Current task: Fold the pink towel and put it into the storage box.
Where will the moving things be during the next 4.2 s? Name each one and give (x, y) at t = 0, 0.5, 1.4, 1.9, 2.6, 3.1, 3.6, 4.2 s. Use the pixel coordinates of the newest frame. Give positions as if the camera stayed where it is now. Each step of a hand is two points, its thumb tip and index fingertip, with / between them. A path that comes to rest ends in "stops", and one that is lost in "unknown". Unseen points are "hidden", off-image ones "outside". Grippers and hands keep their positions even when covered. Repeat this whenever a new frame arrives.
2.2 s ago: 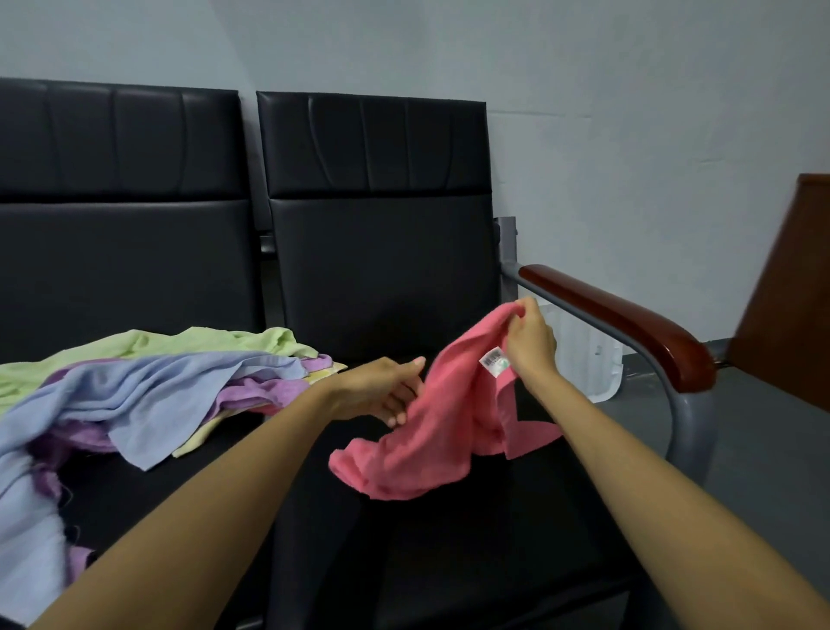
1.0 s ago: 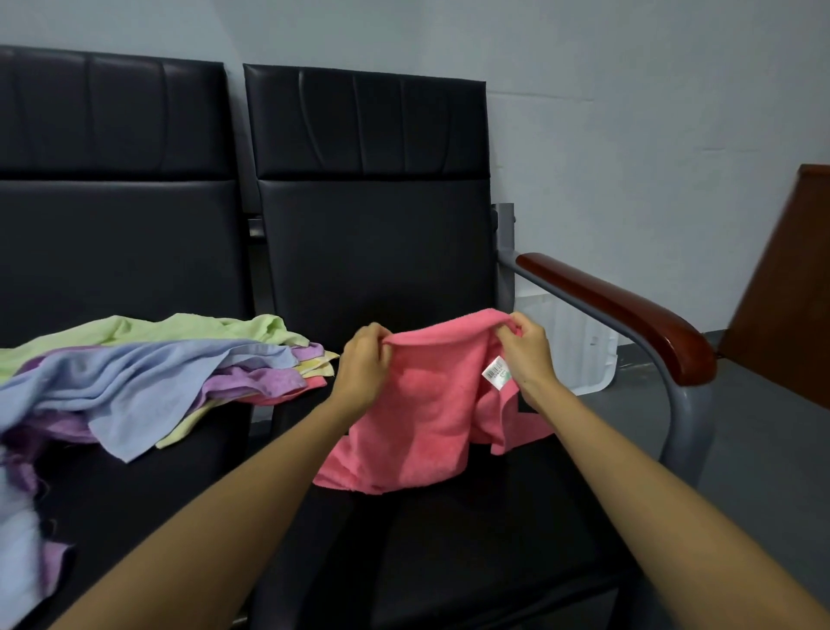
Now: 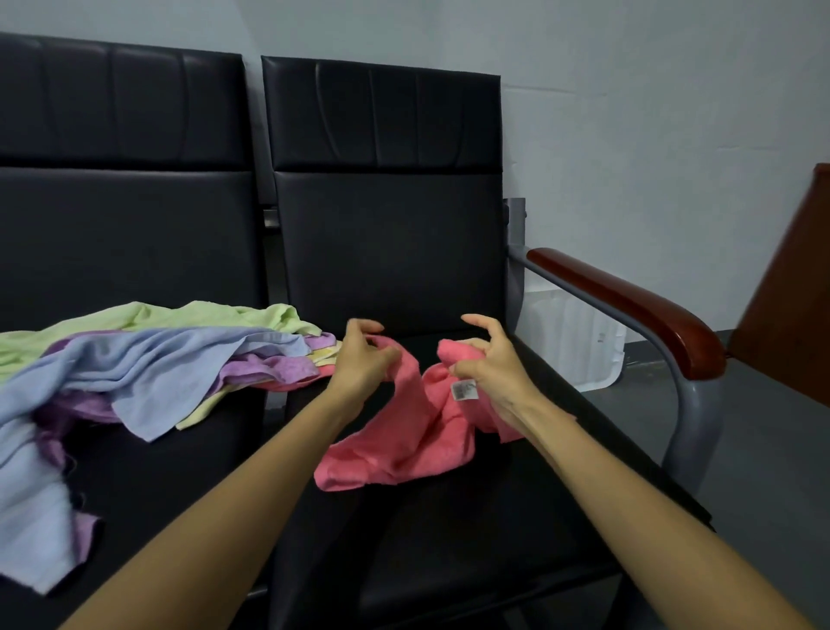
pink towel: (418, 429) (455, 416) (344, 444) (345, 334) (431, 367) (414, 368) (428, 256) (444, 488)
left hand: (394, 351)/(387, 331) (392, 402)/(401, 413) (232, 334)/(254, 329) (198, 211)/(210, 236) (227, 162)/(223, 199) (241, 207)/(263, 202) (259, 154)/(261, 150) (300, 421)/(303, 419)
right hand: (450, 375)/(459, 319) (414, 433)/(417, 357) (447, 459)/(439, 447) (510, 228)/(504, 226) (653, 193)/(630, 202) (600, 204)/(577, 213) (652, 155)/(633, 149) (574, 417)/(574, 430)

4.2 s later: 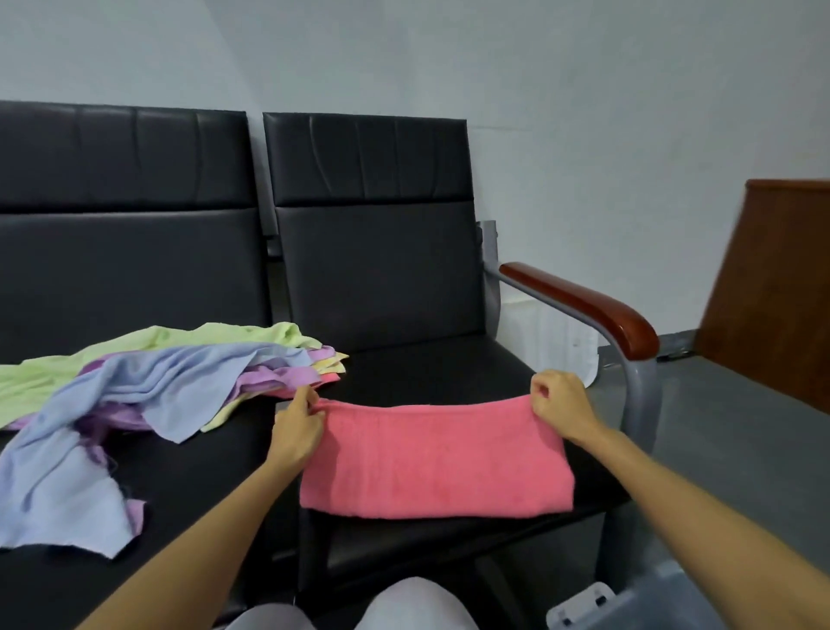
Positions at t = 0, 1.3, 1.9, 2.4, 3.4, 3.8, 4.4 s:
pink towel: (437, 459) (392, 467) (427, 459) (425, 458) outside outside outside
left hand: (314, 412)/(317, 409) (345, 366)/(338, 388) (385, 380)/(387, 374) (377, 431)/(355, 414) outside outside outside
right hand: (539, 394)/(541, 405) (352, 406)/(349, 404) (455, 413)/(454, 419) (447, 425)/(468, 408) outside outside outside

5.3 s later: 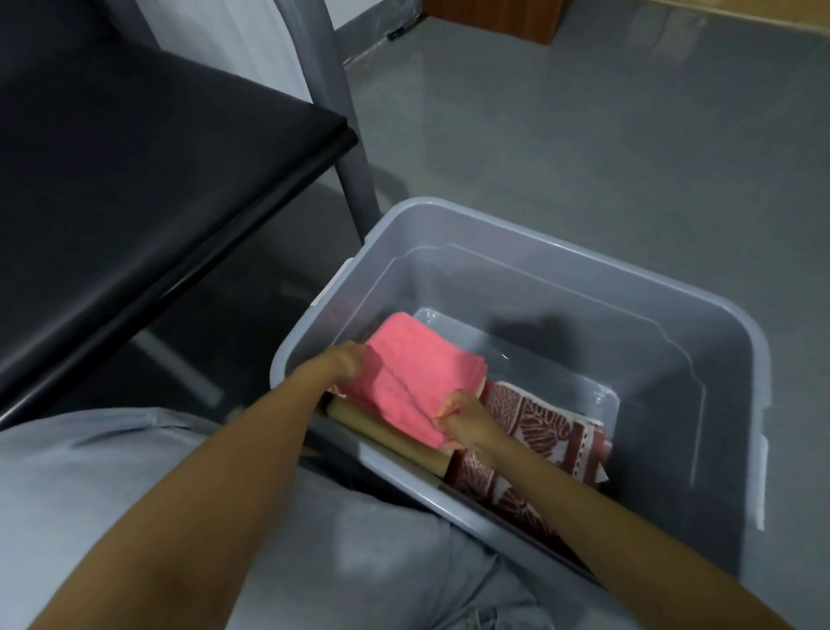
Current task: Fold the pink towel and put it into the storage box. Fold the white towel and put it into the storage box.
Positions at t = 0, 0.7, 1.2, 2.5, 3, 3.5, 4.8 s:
pink towel: (415, 377) (411, 385) (397, 408) hidden hidden hidden hidden
left hand: (358, 370)/(362, 362) (359, 416)/(369, 394) (352, 314)/(343, 307) outside outside outside outside
right hand: (437, 425)/(439, 419) (398, 447)/(408, 390) (388, 366)/(400, 320) outside outside outside outside

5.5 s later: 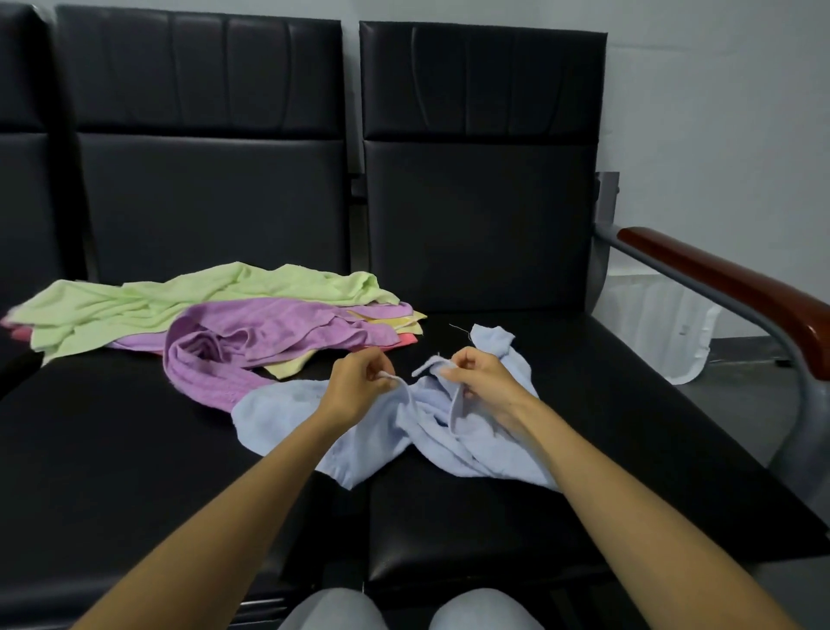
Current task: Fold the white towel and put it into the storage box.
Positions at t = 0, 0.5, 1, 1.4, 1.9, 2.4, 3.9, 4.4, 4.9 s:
pale bluish-white towel: (409, 418) (415, 426) (411, 408) (414, 375) (417, 347) (434, 389) (578, 372) (529, 277) (551, 326)
left hand: (392, 382)/(390, 379) (421, 393)/(412, 358) (381, 342)/(388, 338) (333, 277)/(340, 274) (309, 232)/(312, 238) (289, 279)/(289, 286) (356, 82)/(322, 107) (393, 120)/(360, 134) (391, 51)/(355, 76)
right hand: (438, 370)/(446, 372) (430, 358)/(442, 363) (466, 366)/(457, 366) (555, 347)/(545, 347) (585, 312)/(623, 305) (589, 295)/(587, 302) outside/(829, 65) (786, 133)/(750, 137) outside/(809, 78)

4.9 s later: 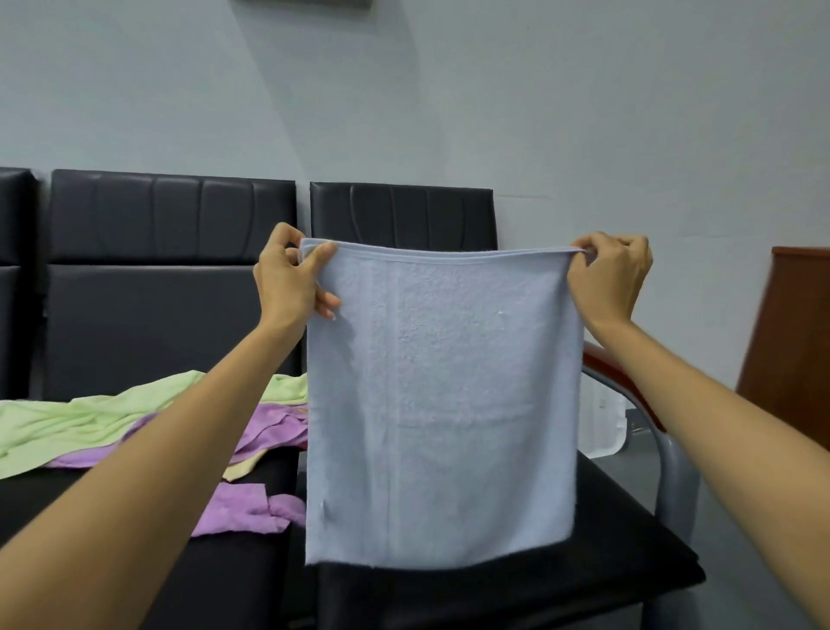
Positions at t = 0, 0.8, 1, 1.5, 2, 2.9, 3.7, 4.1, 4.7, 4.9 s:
pale bluish-white towel: (441, 405) (447, 492) (444, 488) (437, 481) (451, 482) (450, 506) (448, 502) (453, 516) (478, 511) (475, 510)
left hand: (329, 238)/(305, 254) (386, 407)/(360, 379) (395, 447)/(394, 432) (357, 531)/(386, 506) (356, 513)/(358, 524) (361, 448)/(358, 450) (358, 434)/(367, 440) (476, 439)/(477, 448) (466, 480)/(462, 473) (449, 480)/(440, 474)
right hand: (591, 253)/(578, 245) (506, 425)/(506, 395) (495, 438)/(492, 410) (542, 558)/(521, 532) (583, 526)/(574, 534) (525, 445)/(528, 450) (382, 505)/(387, 494) (499, 450)/(474, 471) (504, 477)/(506, 462) (506, 469)/(519, 466)

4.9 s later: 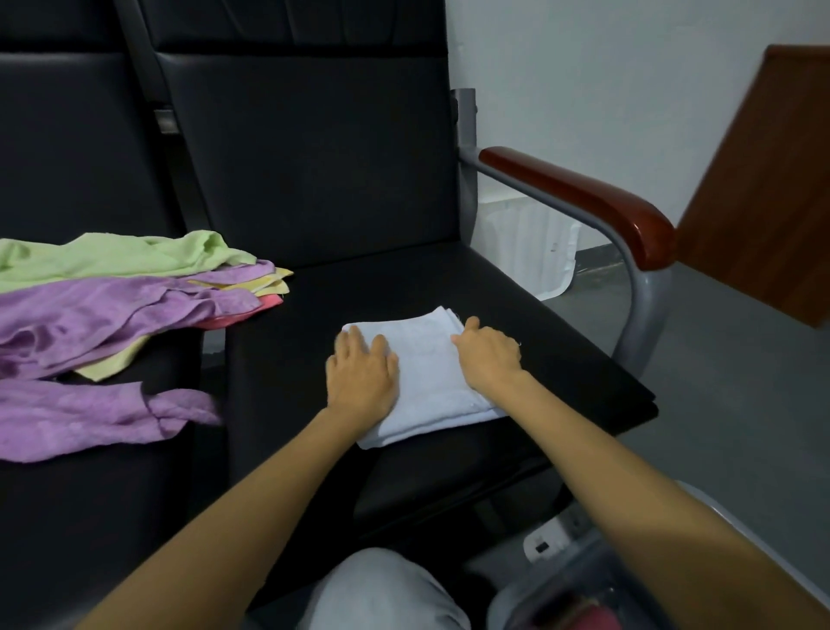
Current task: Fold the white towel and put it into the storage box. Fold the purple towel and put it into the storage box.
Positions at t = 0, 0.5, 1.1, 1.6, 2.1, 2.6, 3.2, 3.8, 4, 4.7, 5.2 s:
pale bluish-white towel: (421, 377) (469, 405) outside outside outside outside hidden hidden hidden hidden hidden
purple towel: (78, 331) (78, 331) (78, 331) (78, 331) (78, 331) (78, 331) (78, 331) (49, 355) (49, 400) (110, 396) (293, 387)
left hand: (389, 349)/(379, 343) (428, 400)/(431, 372) (673, 598)/(700, 616) outside outside outside (268, 353)/(298, 357) (62, 388)/(75, 389) (16, 373)/outside (13, 421)/outside (250, 387)/(213, 400)
right hand: (457, 329)/(473, 324) (518, 406)/(498, 404) outside outside outside outside (339, 378)/(316, 386) (149, 412)/(115, 419) (129, 390)/(119, 411) (235, 277)/(215, 267) (435, 366)/(430, 371)

